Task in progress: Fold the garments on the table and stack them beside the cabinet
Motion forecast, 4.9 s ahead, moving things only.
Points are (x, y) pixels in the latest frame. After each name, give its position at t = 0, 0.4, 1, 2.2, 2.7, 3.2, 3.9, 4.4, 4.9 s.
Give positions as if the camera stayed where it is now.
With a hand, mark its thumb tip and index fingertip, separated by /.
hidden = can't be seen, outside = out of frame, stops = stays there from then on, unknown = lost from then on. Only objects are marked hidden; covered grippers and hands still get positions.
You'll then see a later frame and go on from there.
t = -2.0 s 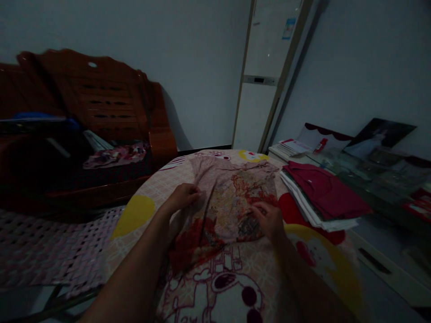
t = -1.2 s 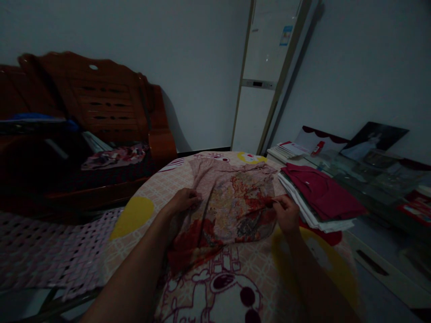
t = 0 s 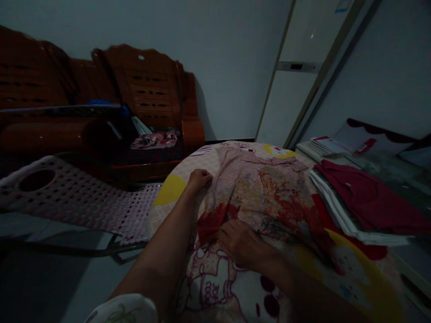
pink and red floral shirt: (259, 197) (259, 197) (258, 197) (258, 199) (255, 199) (252, 202) (246, 200) (245, 194) (244, 191)
left hand: (211, 178)/(210, 181) (212, 178)/(210, 181) (212, 178)/(211, 181) (224, 163)/(225, 161) (219, 159)/(223, 152) (213, 160)/(217, 158) (249, 183)/(252, 186) (276, 262)/(280, 257) (276, 249)/(276, 253)
right hand: (224, 242)/(223, 242) (225, 226)/(222, 227) (217, 244)/(213, 248) (206, 240)/(218, 244) (199, 242)/(213, 249) unknown

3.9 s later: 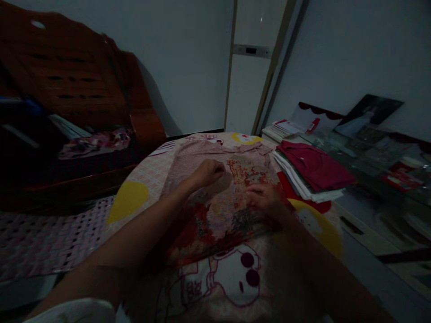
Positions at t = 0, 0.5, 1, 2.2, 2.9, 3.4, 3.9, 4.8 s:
pink and red floral shirt: (219, 193) (217, 186) (216, 184) (220, 188) (222, 188) (223, 189) (222, 190) (218, 189)
left hand: (220, 175)/(223, 177) (253, 242)/(257, 237) (252, 231)/(253, 234) (255, 235)/(259, 238) (252, 233)/(256, 231) (259, 250)/(264, 249) (253, 232)/(265, 215) (257, 236)/(269, 220)
right hand: (246, 195)/(243, 198) (289, 204)/(298, 214) (289, 207)/(291, 209) (295, 212)/(295, 216) (265, 232)/(265, 238) (273, 247)/(273, 254) (258, 199)/(256, 200) (299, 194)/(305, 199)

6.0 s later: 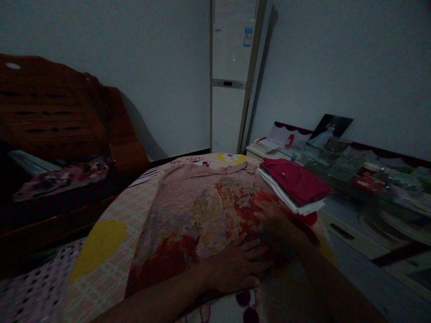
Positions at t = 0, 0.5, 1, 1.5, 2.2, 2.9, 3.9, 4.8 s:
pink and red floral shirt: (209, 215) (209, 219) (212, 219) (212, 221) (213, 220) (231, 218) (234, 213) (234, 211)
left hand: (262, 287)/(275, 266) (263, 287)/(276, 267) (259, 283)/(271, 265) (168, 199)/(165, 191) (165, 213)/(158, 219) (216, 250)/(221, 241) (189, 184)/(187, 181) (212, 189)/(209, 171)
right hand: (258, 215)/(254, 211) (236, 199)/(235, 192) (229, 210)/(226, 199) (229, 211)/(225, 201) (229, 211)/(226, 201) (229, 211)/(225, 202) (211, 245)/(206, 227) (229, 229)/(220, 224)

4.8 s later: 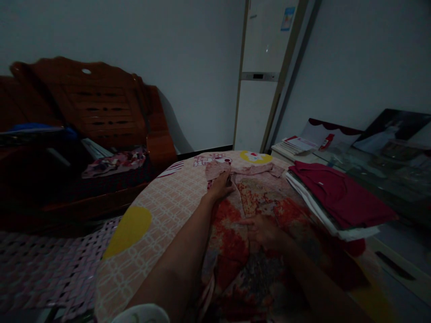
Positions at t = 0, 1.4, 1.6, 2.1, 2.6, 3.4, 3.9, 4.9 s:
pink and red floral shirt: (255, 217) (258, 221) (257, 220) (258, 223) (258, 223) (255, 226) (256, 225) (257, 229)
left hand: (232, 188)/(231, 169) (230, 191)/(233, 186) (229, 191)/(234, 185) (237, 191)/(239, 183) (249, 196)/(250, 191) (252, 200)/(252, 190) stops
right hand: (247, 237)/(238, 229) (229, 271)/(228, 270) (231, 282)/(231, 274) (237, 314)/(235, 308) (229, 317)/(228, 304) (291, 187)/(287, 187) (282, 185)/(282, 184) (340, 249)/(344, 255)

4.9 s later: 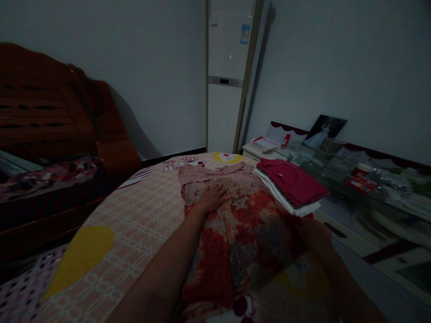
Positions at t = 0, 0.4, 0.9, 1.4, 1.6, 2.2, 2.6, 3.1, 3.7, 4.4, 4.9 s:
pink and red floral shirt: (234, 224) (227, 224) (228, 224) (227, 223) (228, 223) (226, 221) stops
left hand: (227, 198)/(228, 189) (228, 198)/(230, 192) (228, 198)/(230, 193) (227, 198)/(231, 191) (225, 193)/(229, 187) (219, 190)/(224, 185) (219, 190)/(224, 187) (218, 190)/(224, 186) (218, 190)/(224, 184) (206, 188)/(210, 184) (207, 210)/(212, 205)
right hand: (298, 225)/(301, 230) (265, 236)/(263, 237) (251, 187)/(250, 193) unknown

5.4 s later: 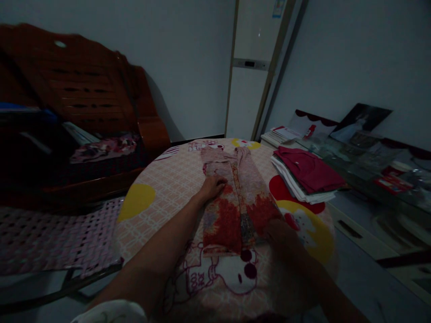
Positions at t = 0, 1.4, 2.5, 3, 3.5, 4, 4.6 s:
left hand: (223, 185)/(228, 183) (234, 192)/(238, 195) (236, 192)/(236, 180) (235, 192)/(236, 181) (234, 190)/(234, 178) (233, 188)/(233, 184) (232, 245)/(234, 245)

